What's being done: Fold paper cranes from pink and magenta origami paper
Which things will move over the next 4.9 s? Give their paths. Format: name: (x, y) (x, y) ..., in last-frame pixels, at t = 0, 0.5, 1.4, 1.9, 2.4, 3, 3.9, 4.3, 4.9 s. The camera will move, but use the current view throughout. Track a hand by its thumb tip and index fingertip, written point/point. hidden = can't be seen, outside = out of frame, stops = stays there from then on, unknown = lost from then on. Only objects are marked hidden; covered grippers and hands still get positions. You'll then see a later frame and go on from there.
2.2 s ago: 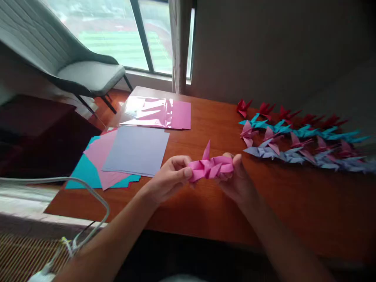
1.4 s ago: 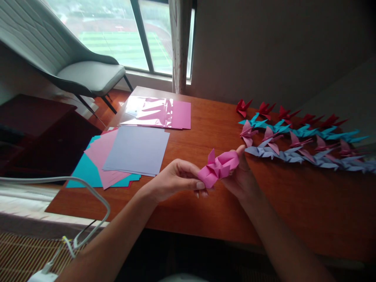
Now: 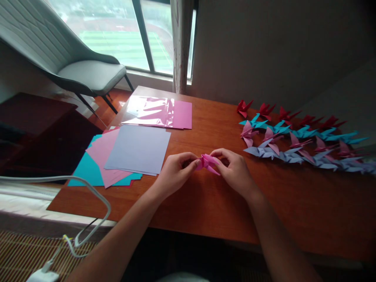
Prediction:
left hand: (202, 162)/(201, 168) (191, 161)/(196, 159) (206, 164)/(198, 174) (201, 159)/(193, 169) (200, 157)/(195, 167) (198, 153)/(190, 165) (206, 167)/(204, 170) (204, 160)/(198, 170) (201, 159)/(197, 168)
right hand: (212, 158)/(209, 159) (211, 160)/(206, 160) (212, 158)/(213, 159) (208, 163)/(207, 162) (209, 160)/(208, 155) (214, 158)/(213, 155) (219, 152)/(217, 151) (217, 152)/(217, 155) (218, 152)/(216, 155)

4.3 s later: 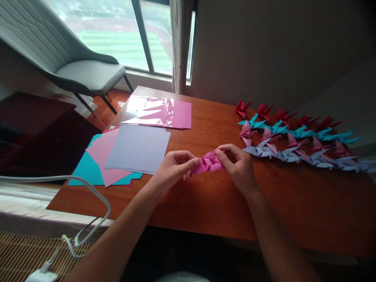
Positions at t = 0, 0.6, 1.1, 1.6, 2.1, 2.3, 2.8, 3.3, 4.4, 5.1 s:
magenta paper crane: (208, 163) (207, 162) (207, 163) (208, 168) (208, 170) (205, 159) (204, 158) (209, 166) (209, 168) (207, 165)
left hand: (203, 160)/(197, 170) (200, 159)/(197, 167) (201, 158)/(196, 167) (203, 162)/(196, 170) (201, 160)/(195, 166) (196, 152)/(192, 159) (203, 160)/(198, 166) (199, 167)/(190, 177) (196, 180)/(192, 190) (201, 184)/(199, 188)
right hand: (216, 152)/(216, 155) (217, 152)/(215, 155) (214, 155)/(212, 159) (214, 155)/(214, 158) (214, 157)/(215, 165) (233, 144)/(214, 160) (215, 157)/(216, 162) (223, 152)/(221, 170) (233, 150)/(229, 167) (225, 147)/(219, 155)

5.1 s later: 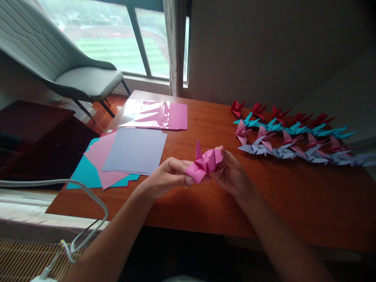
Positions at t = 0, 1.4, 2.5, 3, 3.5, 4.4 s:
magenta paper crane: (204, 164) (200, 145) (203, 169) (202, 171) (200, 171) (208, 167)
left hand: (198, 183)/(197, 187) (187, 147)/(186, 146) (200, 157)/(200, 161) (202, 159)/(200, 160) (201, 158)/(201, 161) (207, 165)/(206, 165)
right hand: (221, 147)/(216, 155) (214, 153)/(213, 151) (207, 156)/(209, 160) (207, 158)/(209, 161) (208, 163)/(207, 162) (205, 161)/(206, 160)

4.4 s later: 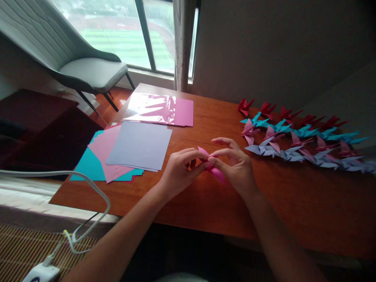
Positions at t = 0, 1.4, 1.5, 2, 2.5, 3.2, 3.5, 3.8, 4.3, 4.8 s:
magenta paper crane: (211, 165) (207, 189) (208, 189) (207, 187) (209, 187) (205, 198) (204, 199) (204, 200) (203, 197) (203, 196)
left hand: (211, 163)/(210, 163) (214, 176)/(212, 176) (215, 176)/(212, 176) (215, 176)/(212, 174) (216, 176)/(212, 175) (216, 188)/(215, 185) (216, 188)/(215, 186) (215, 190)/(214, 186) (216, 184)/(212, 184) (216, 185)/(212, 184)
right hand: (209, 159)/(210, 158) (215, 174)/(214, 170) (214, 173)/(214, 169) (214, 173)/(215, 170) (214, 173)/(215, 170) (215, 187)/(218, 182) (215, 190)/(220, 187) (217, 188)/(219, 185) (215, 183)/(218, 181) (215, 182)/(218, 180)

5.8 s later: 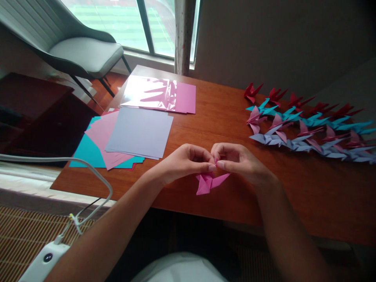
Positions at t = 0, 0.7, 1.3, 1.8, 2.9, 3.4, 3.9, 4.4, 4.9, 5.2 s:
magenta paper crane: (208, 182) (210, 177) (210, 172) (211, 159) (216, 158) stops
left hand: (221, 172)/(214, 169) (220, 166)/(213, 166) (220, 162)/(216, 160) (210, 147)/(209, 144) (208, 149)/(212, 149) (210, 149)/(208, 149) (210, 148)/(208, 149) stops
right hand: (216, 166)/(219, 165) (212, 161)/(216, 159) (212, 156)/(218, 151) (209, 153)/(211, 149) (217, 153)/(217, 155) (214, 150)/(216, 154) stops

